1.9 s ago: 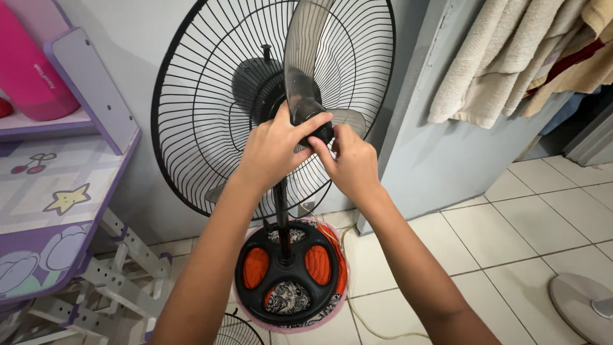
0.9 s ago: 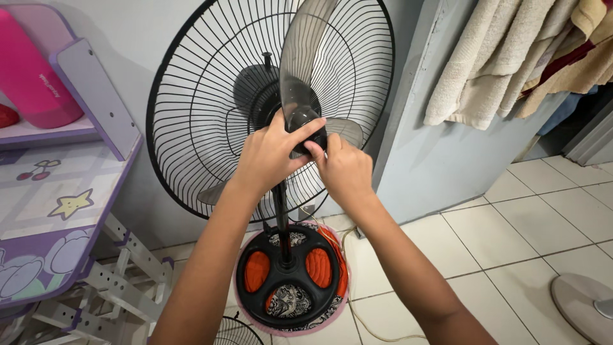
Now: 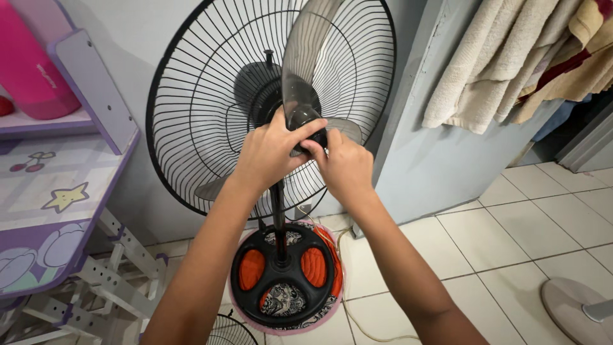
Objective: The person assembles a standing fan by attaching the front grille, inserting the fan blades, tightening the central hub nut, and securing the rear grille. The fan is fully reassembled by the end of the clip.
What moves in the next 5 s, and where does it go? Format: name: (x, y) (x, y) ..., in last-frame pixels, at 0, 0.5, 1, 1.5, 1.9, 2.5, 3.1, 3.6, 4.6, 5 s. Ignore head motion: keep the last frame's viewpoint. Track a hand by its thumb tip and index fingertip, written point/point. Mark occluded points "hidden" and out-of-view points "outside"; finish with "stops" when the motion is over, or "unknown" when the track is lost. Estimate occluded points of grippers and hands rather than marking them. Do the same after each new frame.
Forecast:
black round hub nut: (315, 137) (315, 134) (310, 136) (316, 136) (315, 141) (322, 139) (331, 146) (340, 151) (339, 153) (333, 148)
left hand: (310, 156)/(325, 120) (307, 157)/(322, 109) (217, 125)/(155, 102) (186, 103)/(187, 89) (190, 109)/(186, 93) (197, 111)/(192, 95) (200, 119)/(186, 91) (297, 164)/(295, 145) (309, 142)/(309, 126) (310, 146)/(310, 131)
right hand: (306, 146)/(331, 143) (308, 143)/(325, 127) (300, 138)/(325, 145) (317, 119)/(323, 124) (309, 156)/(322, 130) (316, 128)/(335, 131) (333, 133)/(334, 127) (358, 144)/(343, 132) (360, 147)/(341, 135) (351, 145)/(339, 132)

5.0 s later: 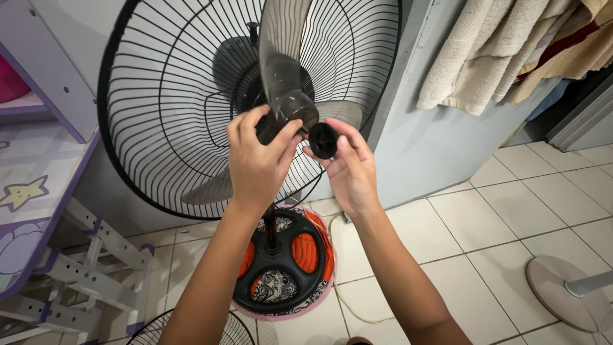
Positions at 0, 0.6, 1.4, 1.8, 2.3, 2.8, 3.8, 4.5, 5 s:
black round hub nut: (323, 140) (317, 137) (312, 130) (309, 129) (307, 128) (300, 130) (301, 135) (308, 134) (308, 134)
left hand: (297, 138)/(297, 121) (301, 143)/(304, 129) (286, 147)/(298, 122) (301, 151)/(306, 120) (307, 148)/(309, 113) (304, 147)/(307, 109) (304, 155)/(300, 107) (290, 160)/(279, 109) outside
right hand: (344, 136)/(329, 121) (334, 132)/(324, 118) (303, 135)/(316, 120) (295, 129)/(316, 112) (306, 135)/(319, 116) (304, 143)/(332, 103) (305, 154)/(304, 97) (311, 150)/(318, 91) (313, 251)/(316, 243)

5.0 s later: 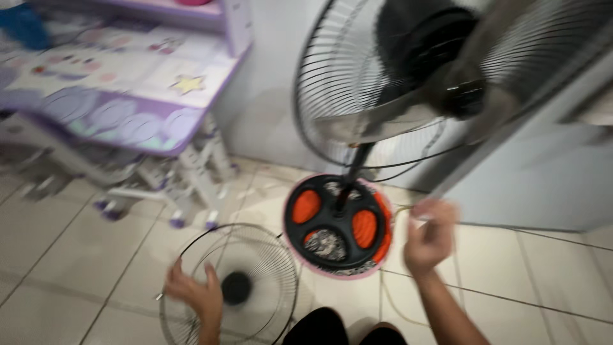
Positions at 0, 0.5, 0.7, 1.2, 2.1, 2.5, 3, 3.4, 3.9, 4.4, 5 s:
black wire front grille with center badge: (236, 287) (236, 287) (235, 283) (243, 276) (290, 271) (341, 258) (392, 211) (413, 153) (413, 136) (400, 132) (414, 125)
left hand: (209, 263)/(179, 258) (211, 343)/outside (219, 344)/outside (229, 325)/(228, 326) (169, 280)/(173, 257) (163, 243)/(182, 246) (216, 152)/(238, 149) (277, 45)/(289, 21) (305, 32)/(307, 8) (301, 58)/(300, 34) (292, 45)/(286, 39)
right hand: (411, 215)/(419, 208) (287, 315)/(284, 301) (291, 331)/(284, 312) (274, 330)/(266, 312) (441, 267)/(429, 267) (599, 237)/(571, 239) outside outside outside outside outside

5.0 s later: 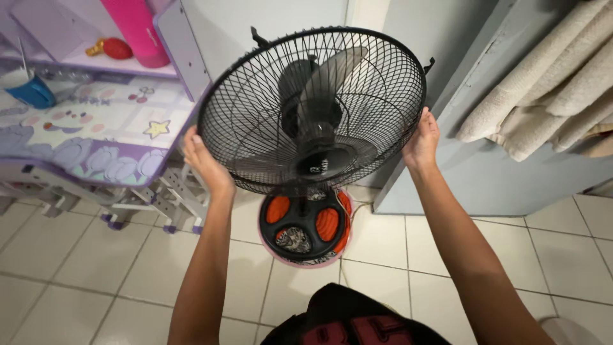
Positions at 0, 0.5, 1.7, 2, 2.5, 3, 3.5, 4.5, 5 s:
black wire front grille with center badge: (321, 147) (319, 143) (310, 147) stops
left hand: (194, 140)/(198, 129) (190, 136)/(195, 128) (192, 117)/(184, 103) (249, 79)/(231, 45) (258, 67)/(235, 34) (256, 69)/(236, 41) (256, 68)/(243, 26) (249, 59)/(237, 37) (301, 45)/(298, 33)
right hand: (429, 110)/(416, 113) (430, 109)/(418, 111) (434, 103)/(415, 110) (435, 106)/(419, 115) (438, 117)/(425, 131) (435, 110)/(425, 125) (434, 109)/(421, 120) stops

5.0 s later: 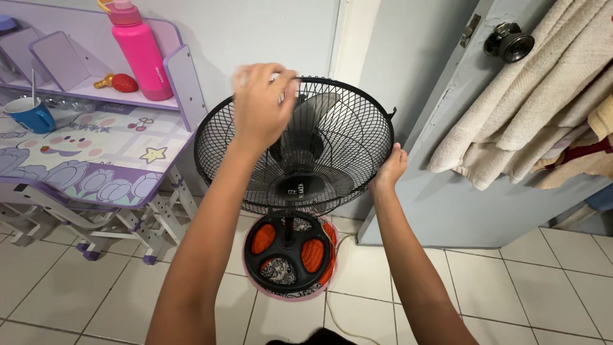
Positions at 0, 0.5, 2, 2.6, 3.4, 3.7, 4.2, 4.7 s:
left hand: (295, 85)/(293, 77) (312, 75)/(308, 74) stops
right hand: (400, 145)/(390, 151) (394, 126)/(398, 111) (406, 153)/(400, 155) (380, 179)/(362, 179) (380, 177)/(364, 174) (379, 176)/(362, 175) (376, 173)/(362, 175) (376, 135)/(399, 106)

